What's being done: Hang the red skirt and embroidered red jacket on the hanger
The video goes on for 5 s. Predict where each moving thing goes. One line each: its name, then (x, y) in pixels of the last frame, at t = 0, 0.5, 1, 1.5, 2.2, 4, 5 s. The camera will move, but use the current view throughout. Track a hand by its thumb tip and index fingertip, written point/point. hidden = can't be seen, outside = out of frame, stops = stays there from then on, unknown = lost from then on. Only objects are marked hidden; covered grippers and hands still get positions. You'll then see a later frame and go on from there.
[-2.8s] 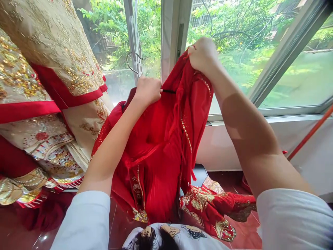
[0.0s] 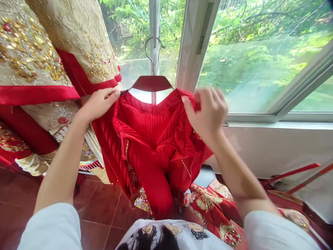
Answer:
red pleated skirt: (153, 149) (156, 149) (154, 150) (156, 142) (155, 144) (158, 136) (155, 138)
right hand: (180, 103)/(185, 104) (187, 141)/(202, 149) (164, 134)/(166, 137) (170, 142)/(167, 153) (165, 170)/(171, 176) (158, 141)/(156, 147) (149, 154)/(147, 158)

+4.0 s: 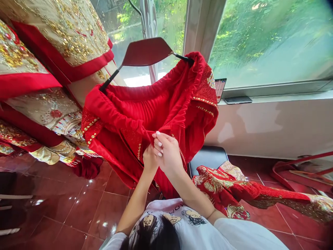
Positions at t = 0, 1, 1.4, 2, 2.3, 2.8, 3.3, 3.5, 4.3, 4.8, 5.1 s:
red pleated skirt: (153, 125) (153, 126) (152, 129) (151, 128) (152, 128) (151, 128) (151, 130) (151, 136) (158, 138) stops
right hand: (153, 132)/(152, 138) (145, 145)/(144, 149) (149, 150)/(147, 150) (153, 152)/(148, 150) (153, 152)/(149, 150) (155, 150)/(151, 151) (158, 146)/(154, 146) (167, 132)/(161, 129) (168, 108)/(161, 113) (150, 107)/(147, 110) (151, 110)/(149, 115)

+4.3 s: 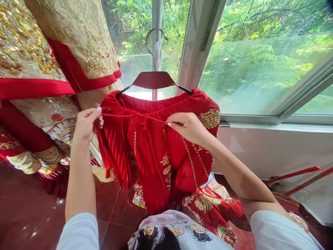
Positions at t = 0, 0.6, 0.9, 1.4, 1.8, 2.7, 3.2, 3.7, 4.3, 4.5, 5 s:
left hand: (102, 107)/(100, 117) (138, 125)/(136, 125) (134, 126)/(134, 127) (129, 103)/(111, 112) (122, 111)/(119, 111) (153, 109)/(145, 114) (143, 115)/(143, 116) (137, 112)/(135, 111) (134, 115)/(131, 116) (118, 104)/(115, 92) (113, 96)/(113, 93)
right hand: (170, 123)/(164, 127) (154, 121)/(151, 123) (154, 123)/(152, 127) (164, 113)/(169, 119) (161, 119)/(164, 124) (148, 108)/(142, 104) (150, 109)/(144, 93) (157, 112)/(151, 94) (169, 112)/(165, 105) (188, 97)/(185, 88) unknown

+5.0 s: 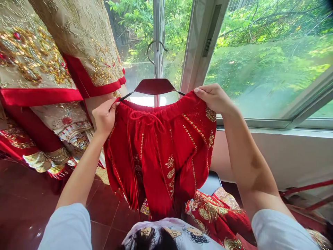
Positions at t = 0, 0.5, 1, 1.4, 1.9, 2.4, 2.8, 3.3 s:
red pleated skirt: (159, 156) (157, 154) (157, 156) (154, 152) (153, 150) (153, 147) (154, 151) (161, 157)
left hand: (117, 102)/(118, 99) (123, 105)/(122, 96) (123, 105)/(121, 104) (152, 151)/(153, 153) (150, 144)/(151, 139) (151, 146)/(152, 146) (132, 133)/(134, 135) (117, 110)/(111, 108)

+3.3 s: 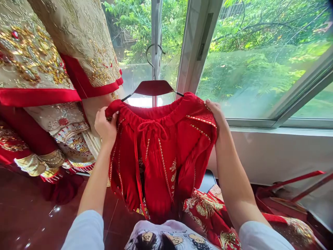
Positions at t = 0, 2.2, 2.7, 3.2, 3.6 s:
red pleated skirt: (160, 156) (161, 141) stops
gold-embroidered red jacket: (213, 219) (238, 202) (190, 180) (158, 183) (203, 154)
left hand: (115, 111)/(109, 108) (221, 215)/(218, 203) (183, 155)/(181, 162) (123, 156)/(137, 153) (180, 205)/(173, 185)
right hand: (205, 98)/(202, 111) (234, 195)/(234, 191) (209, 182)/(203, 184) (183, 181)/(165, 168) (240, 115)/(214, 104)

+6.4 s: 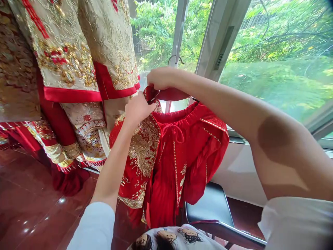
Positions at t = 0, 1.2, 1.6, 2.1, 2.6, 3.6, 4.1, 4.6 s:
gold-embroidered red jacket: (136, 156) (139, 153) (140, 154) (140, 150) (138, 148) (138, 154) (137, 150) (135, 152)
dark red hanger with metal hook: (172, 93) (172, 93) (174, 92) (169, 93) (169, 92) (177, 92) stops
left hand: (154, 106)/(145, 99) (151, 107)/(150, 104) (177, 102)/(193, 91) (183, 97)/(186, 97) (183, 98)/(187, 95) (195, 100)/(190, 106) (196, 91)/(189, 90) unknown
right hand: (155, 90)/(155, 90) (193, 105)/(195, 96) (192, 102)/(197, 92) (188, 105)/(200, 97) (194, 107)/(197, 92) (203, 99)/(204, 99) (202, 96)/(208, 101) (187, 107)/(192, 104)

